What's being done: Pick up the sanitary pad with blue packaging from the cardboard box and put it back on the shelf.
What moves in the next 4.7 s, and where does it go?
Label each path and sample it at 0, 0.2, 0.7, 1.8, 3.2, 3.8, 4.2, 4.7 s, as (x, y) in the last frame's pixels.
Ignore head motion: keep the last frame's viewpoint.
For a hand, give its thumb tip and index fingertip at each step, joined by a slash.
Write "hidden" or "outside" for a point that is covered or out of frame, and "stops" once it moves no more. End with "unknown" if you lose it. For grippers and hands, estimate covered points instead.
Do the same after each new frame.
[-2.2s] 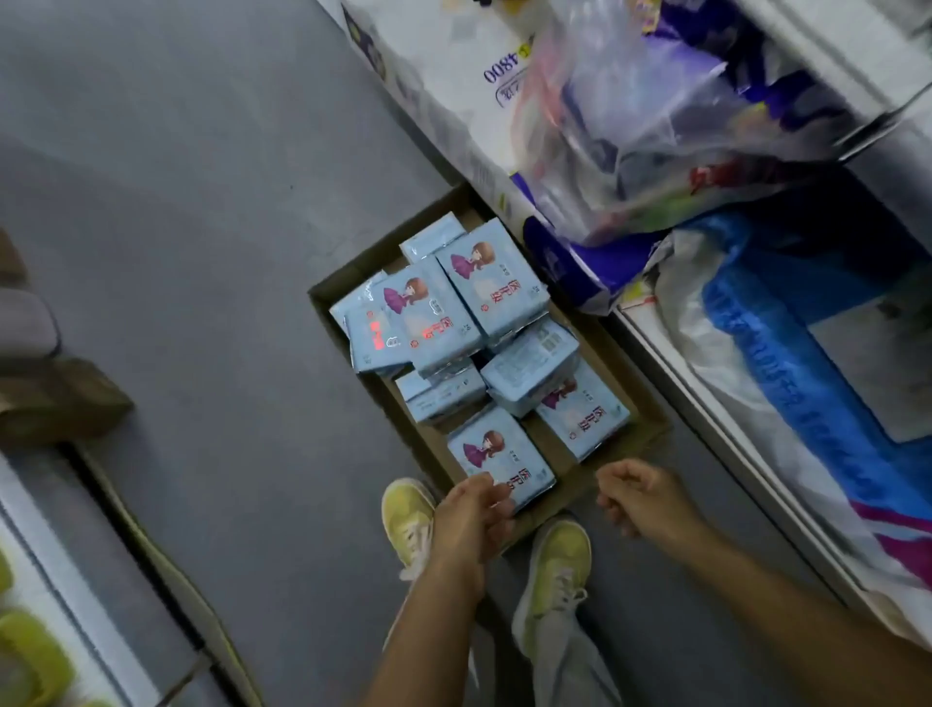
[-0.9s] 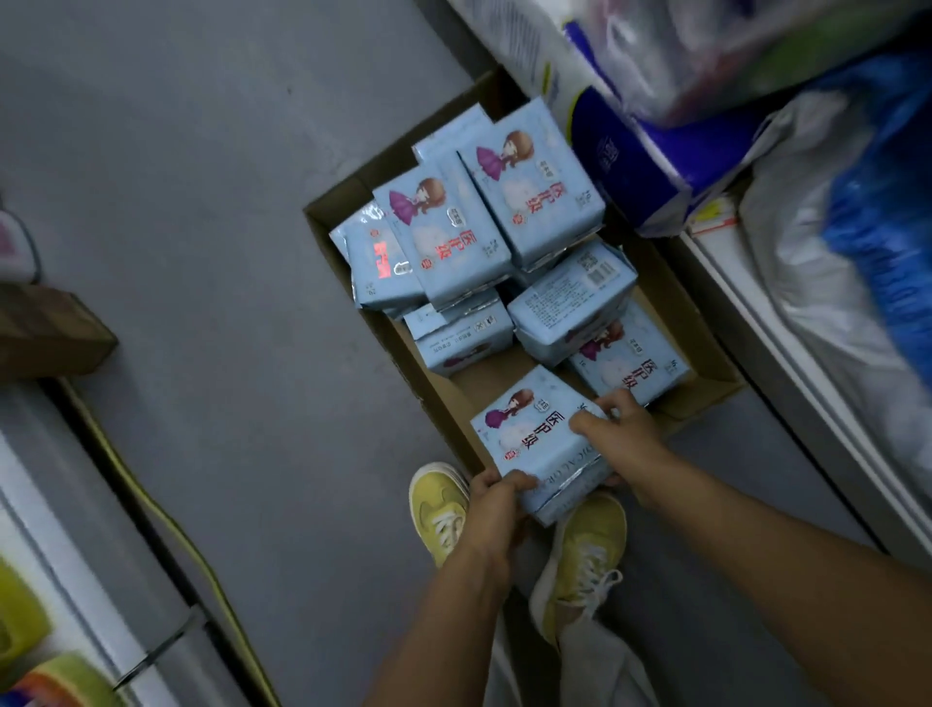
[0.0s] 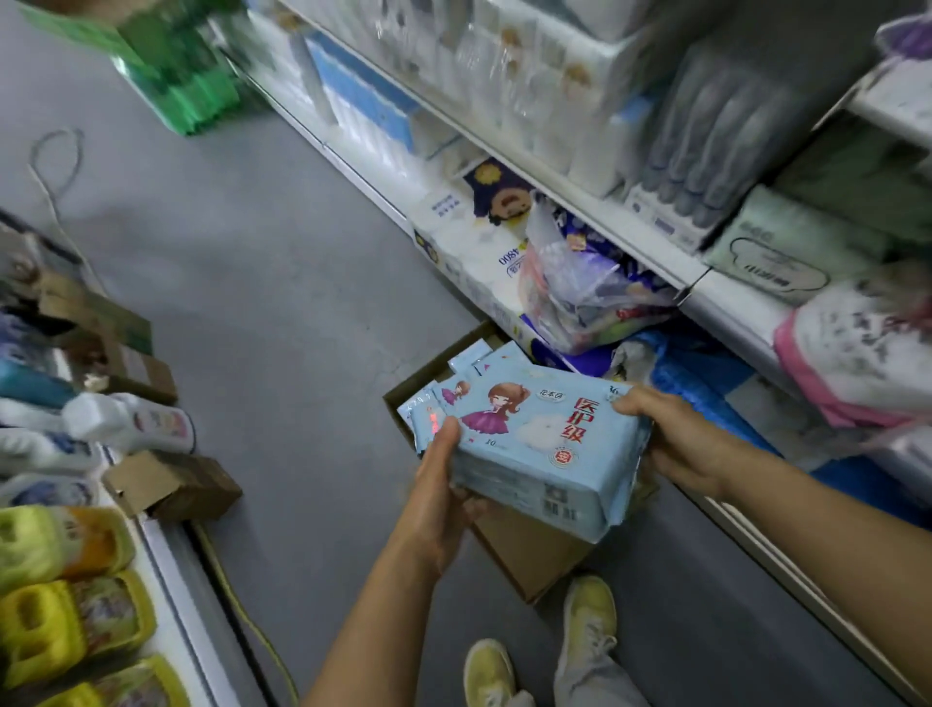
blue sanitary pad pack: (542, 445) (549, 423) (761, 299) hidden hidden hidden hidden hidden
left hand: (458, 419)/(477, 425) (445, 432)/(438, 393) (675, 589)/(532, 178) unknown
right hand: (609, 409)/(592, 407) (641, 373)/(619, 367) outside unknown

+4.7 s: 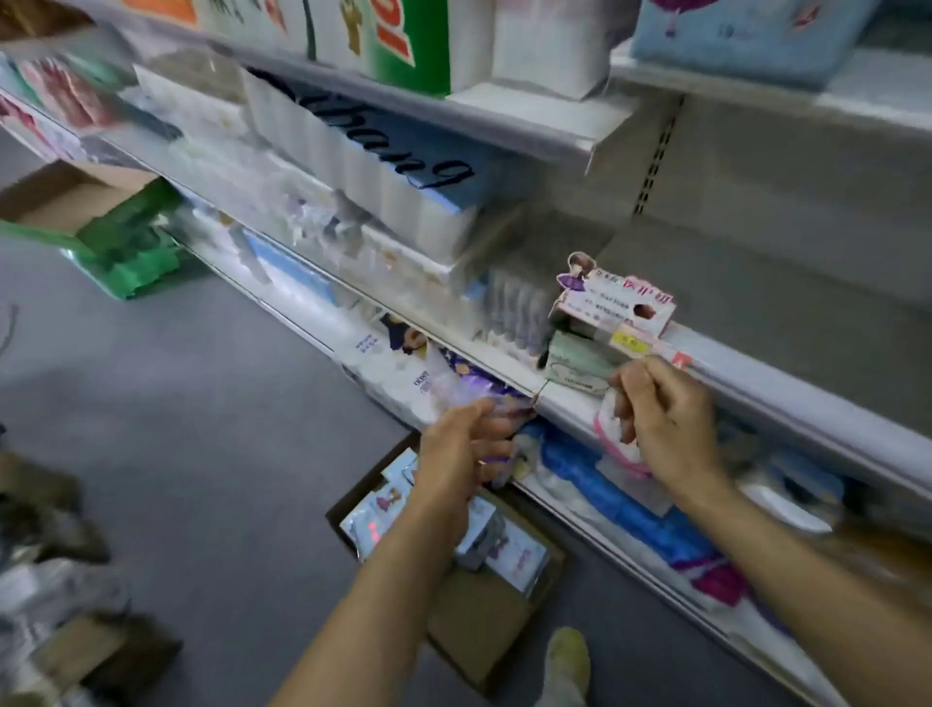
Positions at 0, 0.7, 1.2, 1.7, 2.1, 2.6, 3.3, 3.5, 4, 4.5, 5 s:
blue sanitary pad pack: (515, 555) (515, 555) (515, 555) (508, 564) (515, 572) (483, 553) (438, 503) (432, 480) (393, 463) (534, 392) outside
left hand: (488, 406)/(506, 412) (472, 559)/(478, 560) (502, 584)/(503, 576) (503, 574)/(504, 579) (492, 568)/(501, 574) (458, 582)/(463, 571) (408, 552)/(363, 457) (390, 562)/(359, 453) (310, 464)/(358, 470) (460, 371)/(492, 369) outside
right hand: (628, 367)/(613, 396) (524, 531)/(525, 535) (527, 551)/(532, 539) (526, 558)/(527, 557) (526, 551)/(533, 559) (501, 554)/(515, 555) (479, 476)/(470, 473) (484, 427)/(468, 476) (483, 368)/(453, 428) (575, 462)/(587, 350) outside

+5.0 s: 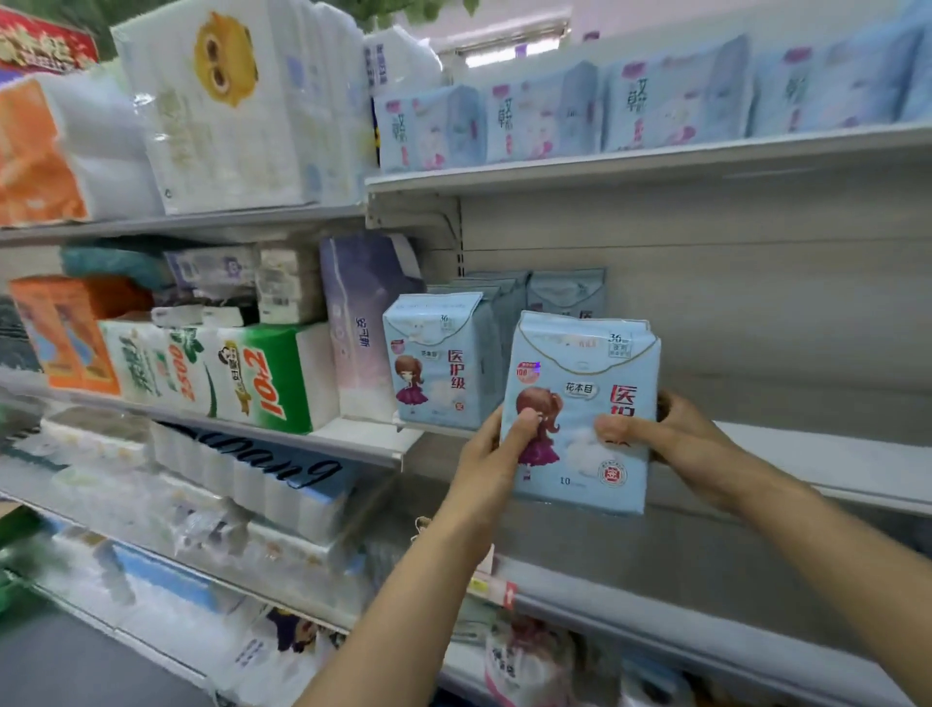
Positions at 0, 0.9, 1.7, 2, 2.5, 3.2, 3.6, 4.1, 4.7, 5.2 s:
blue sanitary pad pack: (580, 413) (563, 332) (557, 326) stops
left hand: (540, 413)/(544, 409) (585, 358)/(561, 349) (503, 424)/(508, 413) (344, 583)/(352, 566) outside outside outside outside outside outside
right hand: (600, 436)/(603, 396) (560, 353)/(595, 322) (558, 331)/(561, 338) (432, 488)/(434, 508) outside outside outside outside outside outside

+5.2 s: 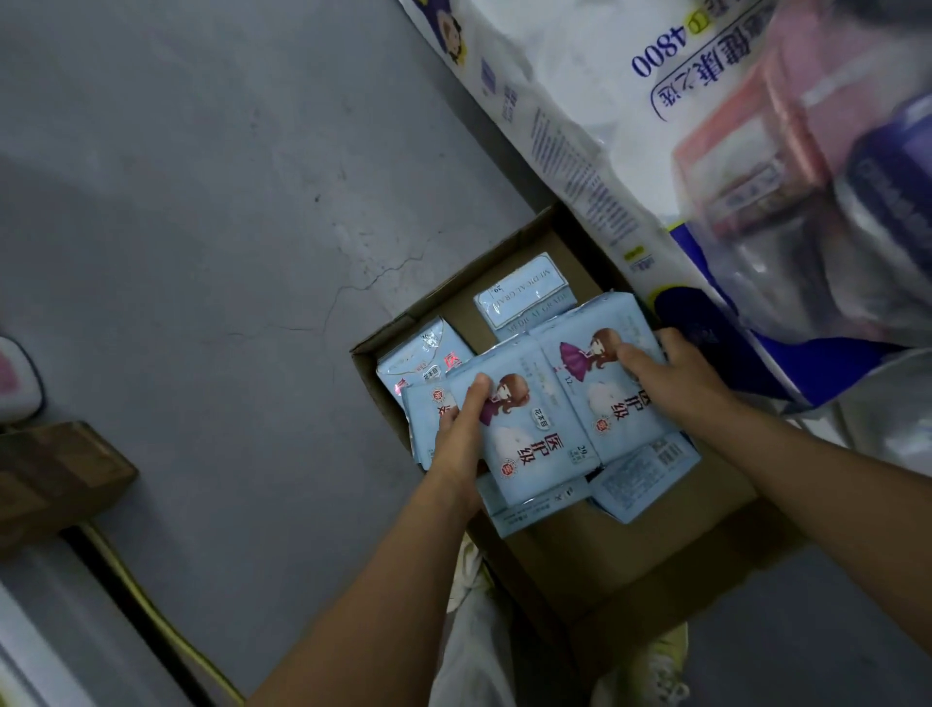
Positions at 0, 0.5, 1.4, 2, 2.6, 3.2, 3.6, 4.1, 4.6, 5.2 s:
small blue sanitary pad pack: (521, 420) (523, 460) hidden hidden hidden hidden hidden hidden hidden hidden
small blue sanitary pad pack: (609, 376) (635, 412) hidden hidden hidden hidden hidden hidden hidden hidden
left hand: (487, 383)/(489, 402) (492, 420)/(479, 432) unknown
right hand: (612, 337)/(632, 349) (672, 360)/(673, 365) unknown

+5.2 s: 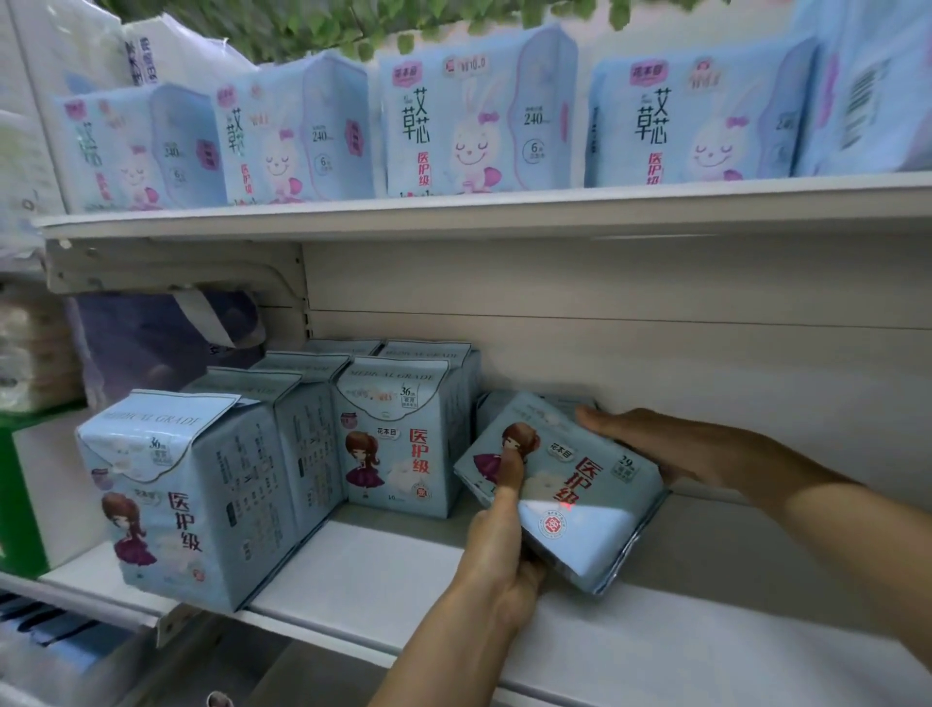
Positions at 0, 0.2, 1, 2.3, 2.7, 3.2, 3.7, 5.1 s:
small blue sanitary pad pack: (562, 488) (562, 487) (535, 484) (482, 556) hidden hidden hidden hidden
left hand: (533, 444)/(563, 471) (531, 448)/(559, 466) (546, 485)/(543, 467) outside outside outside outside outside
right hand: (568, 418)/(571, 466) (573, 472)/(559, 446) (528, 471)/(520, 413) outside outside outside outside outside

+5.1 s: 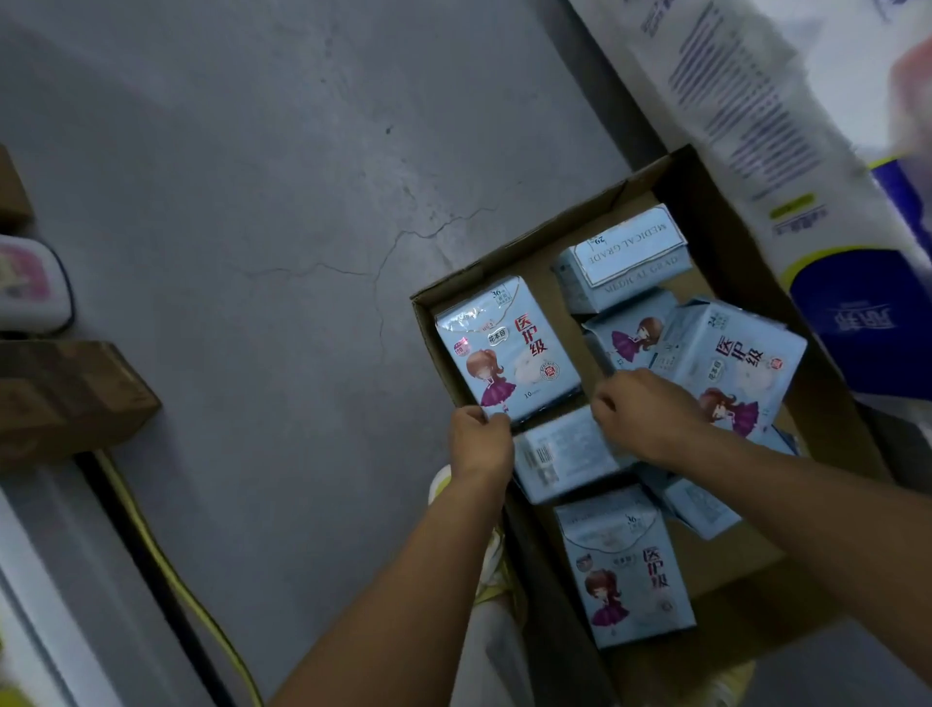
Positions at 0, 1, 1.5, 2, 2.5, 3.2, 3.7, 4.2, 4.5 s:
blue sanitary pad pack: (507, 350) (535, 372) (558, 408) (569, 516) (560, 592) (540, 603) outside hidden hidden
blue sanitary pad pack: (625, 566) (625, 566) (625, 566) (625, 566) (625, 566) outside outside hidden hidden
small blue sanitary pad pack: (571, 453) (600, 486) stops
left hand: (500, 415)/(501, 418) (524, 373)/(491, 397) (526, 399)/(519, 407) (535, 487)/(517, 466) (542, 573)/(498, 528) (533, 591)/(484, 531) (523, 660)/(478, 582) unknown
right hand: (599, 395)/(611, 416) (571, 369)/(585, 359) (723, 355)/(709, 362) (765, 468)/(764, 486) (679, 585)/(682, 579) (633, 582)/(638, 580) (725, 683)/(738, 665) unknown

